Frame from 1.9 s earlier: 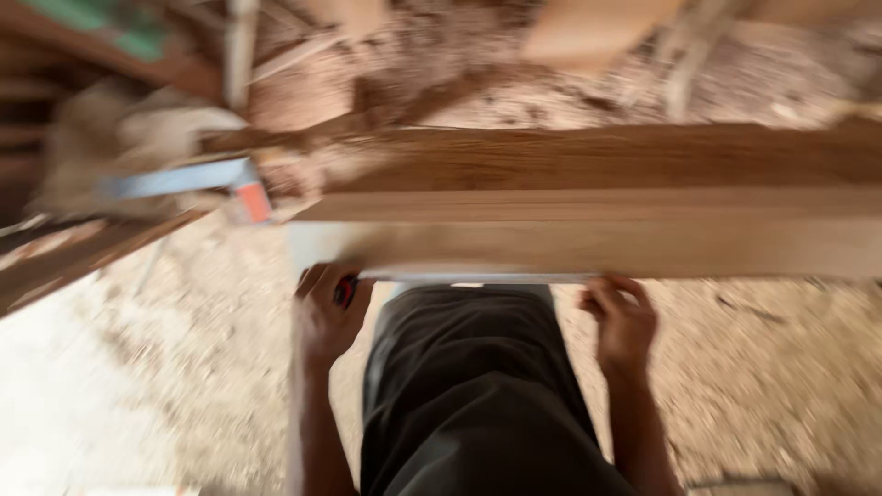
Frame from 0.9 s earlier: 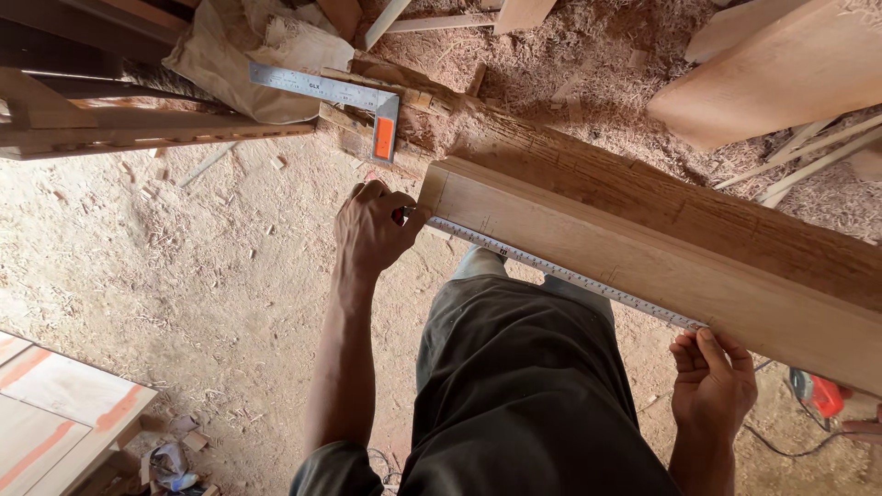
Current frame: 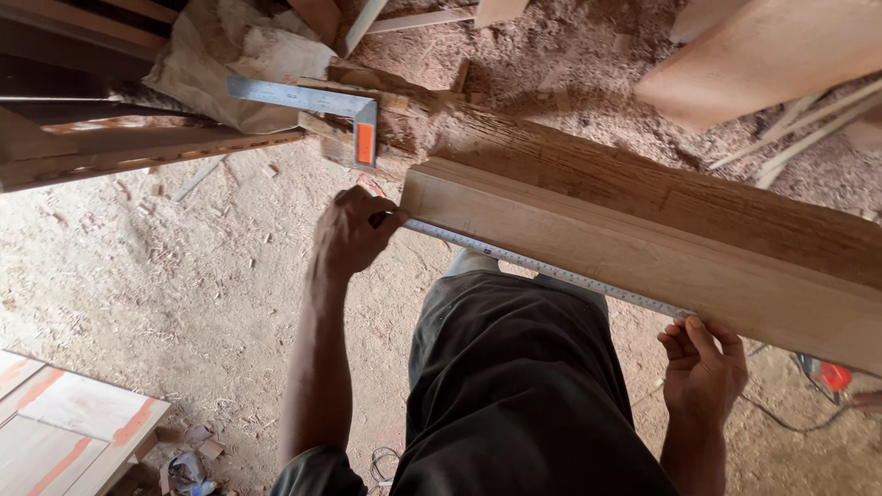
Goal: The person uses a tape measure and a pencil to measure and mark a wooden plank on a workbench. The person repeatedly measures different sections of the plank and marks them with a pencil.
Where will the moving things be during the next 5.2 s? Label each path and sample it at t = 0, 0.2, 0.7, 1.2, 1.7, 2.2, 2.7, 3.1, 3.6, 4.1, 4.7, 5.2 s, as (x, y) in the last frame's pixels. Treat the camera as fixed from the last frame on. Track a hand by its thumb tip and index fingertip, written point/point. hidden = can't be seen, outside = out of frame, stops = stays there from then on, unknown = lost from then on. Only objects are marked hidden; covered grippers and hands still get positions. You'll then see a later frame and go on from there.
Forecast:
red and black tape measure: (524, 262) (518, 265) (507, 274) (522, 277) (548, 284) (548, 284) (559, 277) (556, 272) (559, 275) (526, 274) (524, 272) (533, 273)
left hand: (405, 216)/(391, 212) (393, 222)/(379, 224) (381, 239)/(366, 227) (400, 239)/(383, 224) (427, 245)/(410, 226) (426, 243)/(409, 225) (406, 213)/(385, 213) (406, 210)/(392, 207) (404, 216)/(391, 215) (388, 226)/(377, 219) (380, 223)/(370, 217) (391, 219)/(384, 208)
right hand: (698, 322)/(709, 317) (692, 325)/(705, 320) (689, 331)/(701, 328) (712, 343)/(725, 344) (736, 352)/(748, 349) (733, 353)/(747, 350) (740, 343)/(757, 340) (748, 341)/(761, 337) (751, 343)/(760, 340) (736, 352)/(748, 351) (728, 346)/(743, 345) (729, 347)/(746, 348)

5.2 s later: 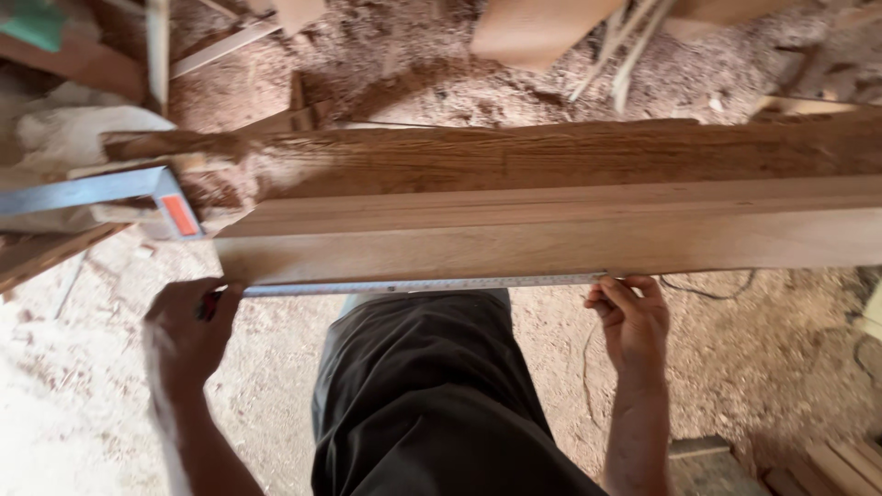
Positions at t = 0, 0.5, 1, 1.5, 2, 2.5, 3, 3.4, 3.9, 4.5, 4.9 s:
red and black tape measure: (407, 285) (423, 272) (424, 267) (420, 271) (351, 288) (331, 282) (332, 281) (329, 280) (335, 284) (332, 276) (339, 274)
left hand: (236, 288)/(224, 279) (239, 273)/(224, 272) (235, 268)/(223, 266) (240, 274)/(222, 272) (253, 304)/(229, 288) (255, 297)/(245, 288) (253, 298)/(244, 291) (250, 296)/(241, 291) (260, 301)/(249, 293) (241, 278)/(216, 282) (248, 277)/(223, 278)
right hand: (612, 282)/(626, 279) (615, 266)/(623, 263) (620, 258)/(631, 259) (619, 263)/(627, 252) (505, 289)/(517, 275) (452, 275)/(473, 275) (450, 275)/(472, 273) (445, 272)/(469, 272) (452, 276)/(475, 276) (450, 272)/(473, 266) (455, 268)/(478, 260)

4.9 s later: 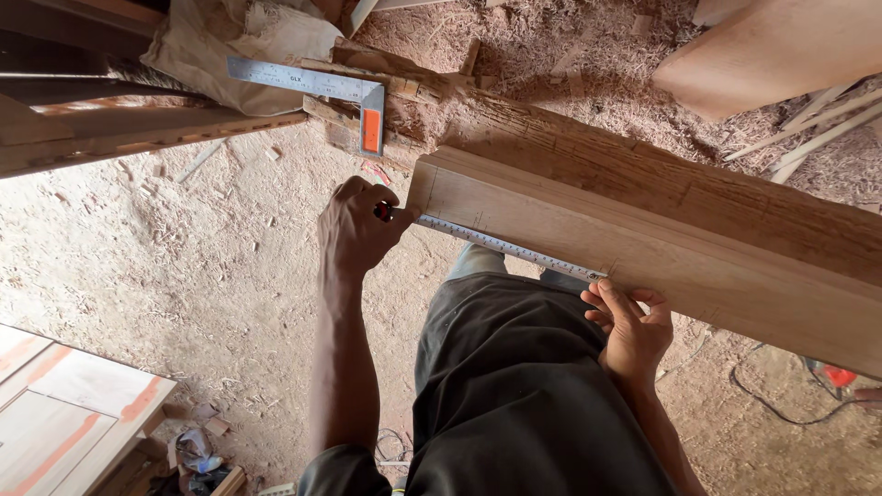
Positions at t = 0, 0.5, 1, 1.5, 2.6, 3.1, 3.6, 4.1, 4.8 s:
red and black tape measure: (493, 244) (494, 244) (495, 247) (496, 247) (540, 273) (538, 275) (536, 275) (529, 274) (519, 258)
left hand: (413, 214)/(391, 207) (414, 213)/(395, 209) (415, 217)/(396, 212) (415, 216)/(398, 210) (463, 247)/(443, 239) (460, 247)/(440, 242) (460, 249)/(440, 245) (445, 244)/(421, 235) (420, 217)/(401, 209)
right hand: (606, 283)/(628, 284) (609, 285)/(630, 286) (609, 286)/(633, 288) (610, 285)/(631, 287) (662, 317)/(674, 321) (658, 317)/(674, 322) (657, 317)/(673, 322) (653, 318)/(676, 320) (663, 311)/(681, 309)

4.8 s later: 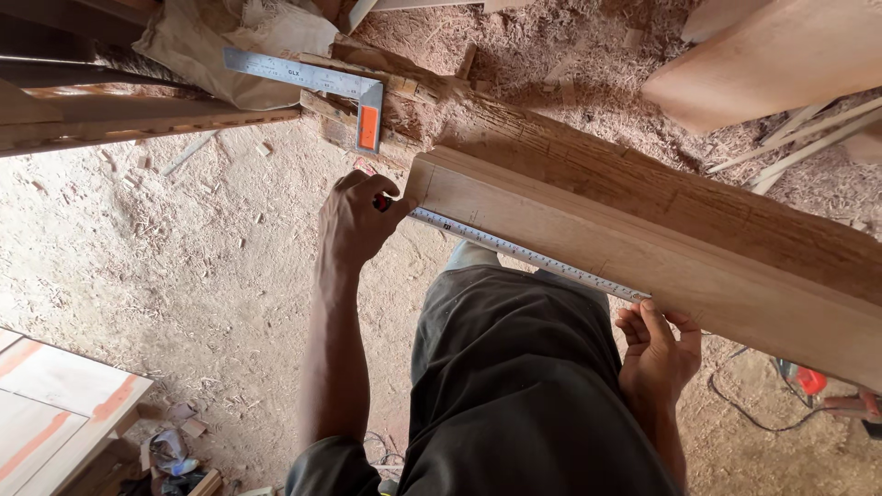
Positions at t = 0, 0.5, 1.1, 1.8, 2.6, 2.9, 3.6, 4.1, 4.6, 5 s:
red and black tape measure: (510, 248) (515, 248) (517, 249) (500, 250) (507, 254) (584, 241) (687, 231) (792, 353) outside outside
left hand: (411, 203)/(393, 195) (414, 203)/(397, 198) (415, 204)/(397, 200) (403, 208)/(383, 203) (398, 213)/(381, 208) (427, 198)/(420, 186) (527, 235)/(530, 234) (572, 303)/(566, 336) (772, 488)/outside outside
right hand: (650, 304)/(668, 302) (652, 302)/(667, 301) (651, 302)/(669, 302) (643, 309)/(652, 310) (635, 301)/(648, 297) (770, 304)/(798, 293) outside outside outside outside

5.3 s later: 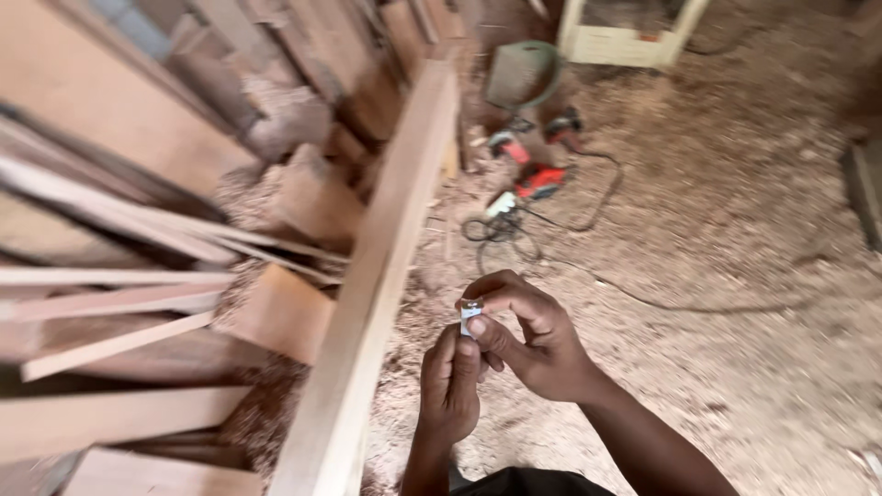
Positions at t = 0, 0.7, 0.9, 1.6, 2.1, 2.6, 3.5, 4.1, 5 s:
red and black tape measure: (470, 324) (797, 339) (855, 333) outside outside outside outside outside outside
left hand: (469, 336)/(496, 333) (797, 301)/(819, 311) (862, 282)/(881, 296) outside outside outside outside outside outside
right hand: (476, 329)/(467, 315) (839, 325)/(830, 314) outside outside outside outside outside outside outside

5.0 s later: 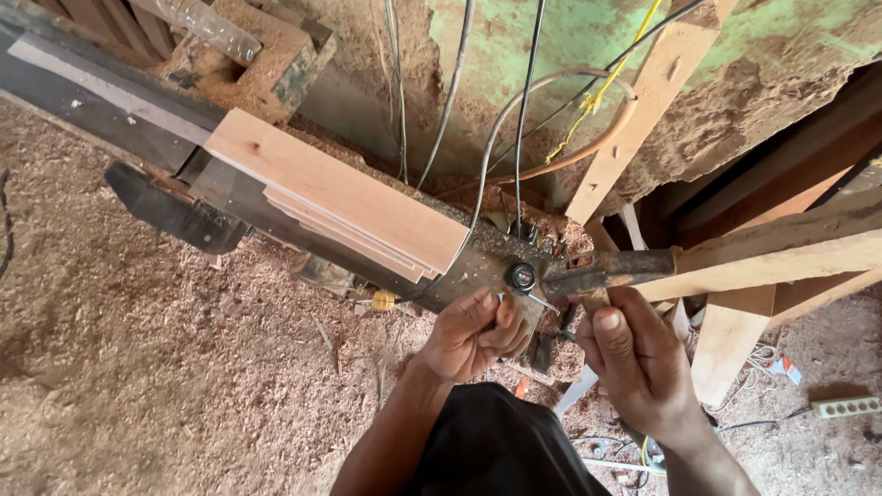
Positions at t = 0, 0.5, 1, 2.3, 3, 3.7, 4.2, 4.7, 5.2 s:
red and black tape measure: (499, 299) (483, 290) (471, 305) (483, 328) (421, 332) (444, 307) (379, 311) (350, 418) outside
hammer with wooden handle: (601, 282) (574, 280) (552, 278) (560, 299) (608, 324) (498, 290) (492, 357) (479, 481) hidden
left hand: (489, 294)/(500, 322) (477, 288)/(487, 315) (468, 297)/(462, 331) (480, 322)/(494, 352) (488, 334)/(496, 349) (444, 314)/(467, 290) (399, 316)/(364, 264) (320, 461)/(263, 431) outside
right hand: (607, 315)/(573, 301) (588, 305)/(565, 300) (565, 304)/(532, 291) (564, 331)/(548, 311) (602, 349)/(584, 328) (511, 305)/(526, 293) (444, 300)/(444, 283) (379, 428)/(382, 438) outside

